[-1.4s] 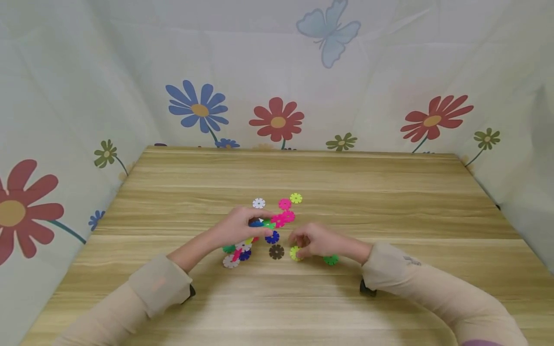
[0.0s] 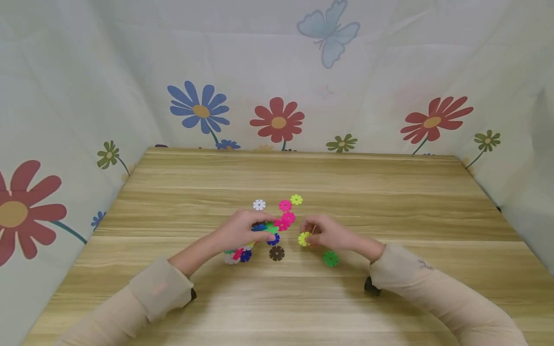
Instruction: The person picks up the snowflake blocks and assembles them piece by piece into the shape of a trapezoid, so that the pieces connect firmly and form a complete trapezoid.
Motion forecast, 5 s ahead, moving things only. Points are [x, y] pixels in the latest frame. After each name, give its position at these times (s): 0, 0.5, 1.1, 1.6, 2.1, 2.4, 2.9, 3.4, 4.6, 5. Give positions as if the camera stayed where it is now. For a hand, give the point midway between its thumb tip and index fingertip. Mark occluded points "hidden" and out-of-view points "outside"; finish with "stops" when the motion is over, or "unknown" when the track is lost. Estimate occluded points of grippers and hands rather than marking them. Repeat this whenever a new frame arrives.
multicolored snowflake block chain: [258, 237] [263, 234] [267, 233] [274, 234] [271, 233] [272, 231] [260, 227] [258, 226] [262, 228] [264, 229]
yellow snowflake block: [304, 239] [302, 222] [299, 226] [301, 229] [298, 226] [296, 223] [288, 217] [285, 215] [289, 220] [292, 222]
green snowflake block: [330, 259] [330, 259] [330, 259] [330, 259] [330, 259] [330, 259] [330, 259] [329, 257] [325, 235] [318, 222]
right hand: [297, 237] [295, 218] [292, 220] [292, 223] [290, 221] [288, 216] [307, 227] [318, 252] [319, 234] [313, 220]

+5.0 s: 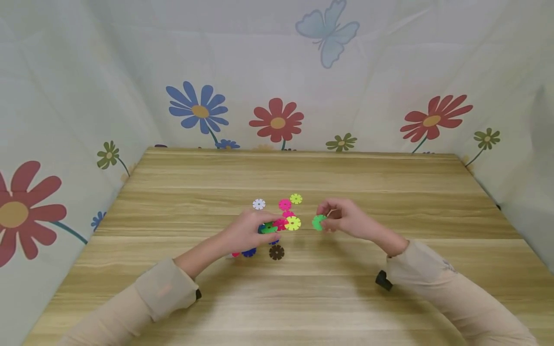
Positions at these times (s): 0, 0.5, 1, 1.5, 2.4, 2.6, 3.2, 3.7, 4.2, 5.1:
multicolored snowflake block chain: [265, 230] [267, 230] [268, 230] [271, 229] [255, 239] [254, 239] [252, 237] [253, 235] [255, 235] [262, 238]
yellow snowflake block: [293, 223] [294, 224] [293, 226] [291, 227] [284, 217] [281, 213] [278, 209] [277, 207] [274, 205] hidden
green snowflake block: [319, 222] [310, 221] [304, 222] [299, 224] [291, 210] [287, 206] [284, 202] [281, 199] [278, 198] [276, 197]
left hand: [277, 226] [279, 227] [282, 225] [284, 228] [282, 217] [279, 214] [275, 208] [274, 206] [272, 206] [272, 194]
right hand: [313, 220] [304, 219] [299, 221] [295, 223] [288, 200] [291, 195] [294, 194] [290, 198] [298, 203] [288, 202]

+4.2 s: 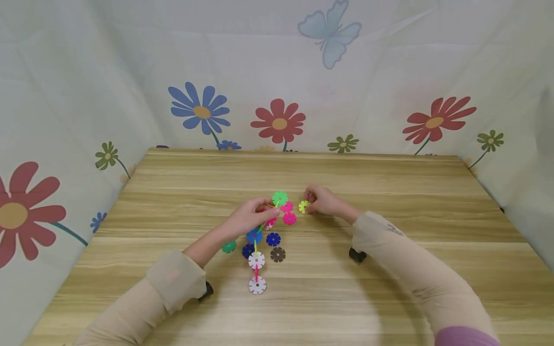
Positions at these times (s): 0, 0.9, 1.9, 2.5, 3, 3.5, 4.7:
multicolored snowflake block chain: [256, 236] [263, 240] [273, 242] [274, 243] [277, 243] [277, 245] [287, 250]
green snowflake block: [280, 199] [278, 198] [279, 199] [276, 199] [277, 199] [276, 199] [265, 217]
yellow snowflake block: [304, 207] [294, 205] [289, 206] [287, 207] [284, 206] [282, 207] [277, 218]
left hand: [274, 208] [274, 195] [274, 198] [275, 200] [274, 199] [273, 200] [272, 217]
right hand: [300, 205] [290, 203] [286, 206] [284, 208] [283, 207] [281, 207] [277, 217]

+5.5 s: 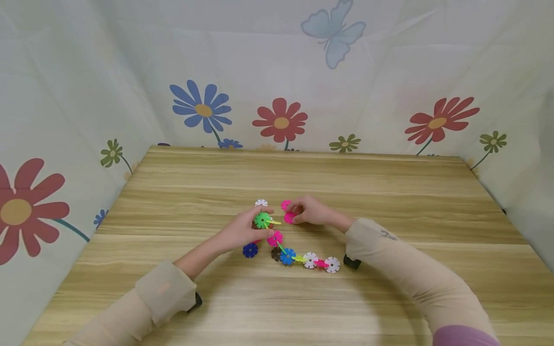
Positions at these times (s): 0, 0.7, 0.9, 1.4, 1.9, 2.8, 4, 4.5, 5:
green snowflake block: [262, 220] [262, 221] [262, 221] [262, 223] [264, 224] [266, 229] [266, 231] [262, 234] [252, 235]
yellow snowflake block: [274, 222] [275, 222] [274, 224] [274, 225] [277, 226] [277, 228] [277, 229] [273, 235] [263, 238]
pink snowflake block: [290, 218] [296, 223] [300, 224] [301, 220] [296, 225] [290, 229] [289, 229] [286, 236] [276, 240]
left hand: [271, 220] [271, 221] [270, 222] [270, 225] [273, 227] [279, 225] [282, 226] [276, 233] [267, 236]
right hand: [283, 216] [289, 223] [294, 223] [296, 218] [291, 222] [284, 227] [283, 225] [287, 210] [272, 231]

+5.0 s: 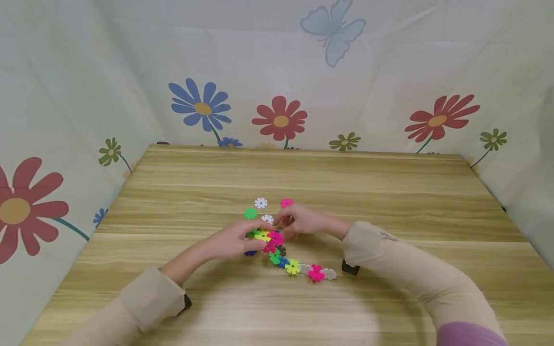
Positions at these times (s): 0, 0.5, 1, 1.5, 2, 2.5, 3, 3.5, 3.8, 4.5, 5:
multicolored snowflake block chain: [278, 258] [265, 252] [261, 251] [264, 247] [268, 247] [269, 248] [269, 249] [270, 249] [270, 249] [269, 250] [269, 255]
green snowflake block: [252, 234] [238, 228] [235, 226] [238, 225] [242, 223] [244, 224] [244, 224] [245, 224] [246, 222] [246, 222] [248, 227]
yellow snowflake block: [263, 236] [249, 229] [247, 227] [251, 225] [256, 223] [257, 224] [257, 223] hidden hidden hidden hidden
pink snowflake block: [276, 238] [261, 232] [259, 230] [263, 225] [267, 221] [268, 222] [268, 223] [269, 223] [270, 222] [270, 222] [267, 228]
dark blue snowflake block: hidden [273, 237] [281, 233] [286, 221] [286, 217] [283, 221] [283, 221] [283, 222] [283, 222] [279, 223] [277, 228]
left hand: [267, 235] [254, 227] [252, 226] [255, 223] [259, 220] [260, 220] [260, 219] [261, 219] [262, 217] [264, 220] [266, 224]
right hand: [272, 229] [268, 234] [274, 232] [283, 219] [284, 217] [280, 222] [280, 222] [278, 223] [278, 222] [276, 223] [273, 227]

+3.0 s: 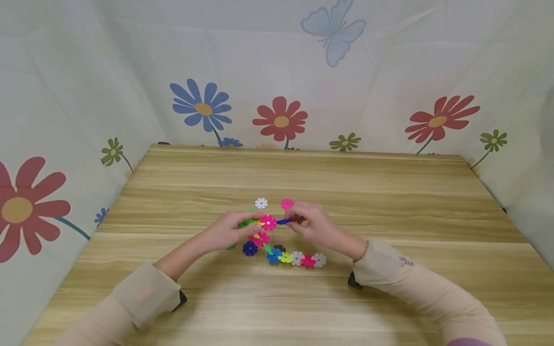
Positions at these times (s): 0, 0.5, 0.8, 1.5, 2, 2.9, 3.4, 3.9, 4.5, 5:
multicolored snowflake block chain: [269, 249] [270, 249] [270, 249] [269, 249] [269, 254] [253, 259] [252, 258] [251, 255] [259, 245] [265, 241]
green snowflake block: [244, 224] [246, 223] [246, 222] [246, 222] [248, 226] [234, 229] [232, 228] [232, 225] [238, 221] [244, 219]
pink snowflake block: [268, 223] [269, 223] [270, 222] [270, 222] [267, 227] [253, 232] [251, 231] [251, 227] [256, 221] [261, 219]
dark blue snowflake block: [283, 221] [283, 222] [283, 222] [279, 223] [277, 227] [265, 236] [263, 235] [263, 231] [269, 223] [274, 220]
brown snowflake block: [280, 249] [280, 249] [280, 249] [280, 249] [280, 249] [280, 249] [277, 251] [283, 244] [290, 223] [290, 219]
left hand: [261, 219] [261, 219] [262, 217] [264, 220] [266, 224] [253, 232] [252, 231] [252, 228] [258, 221] [262, 219]
right hand: [280, 222] [278, 223] [278, 222] [276, 223] [273, 226] [273, 243] [271, 249] [278, 242] [286, 221] [286, 218]

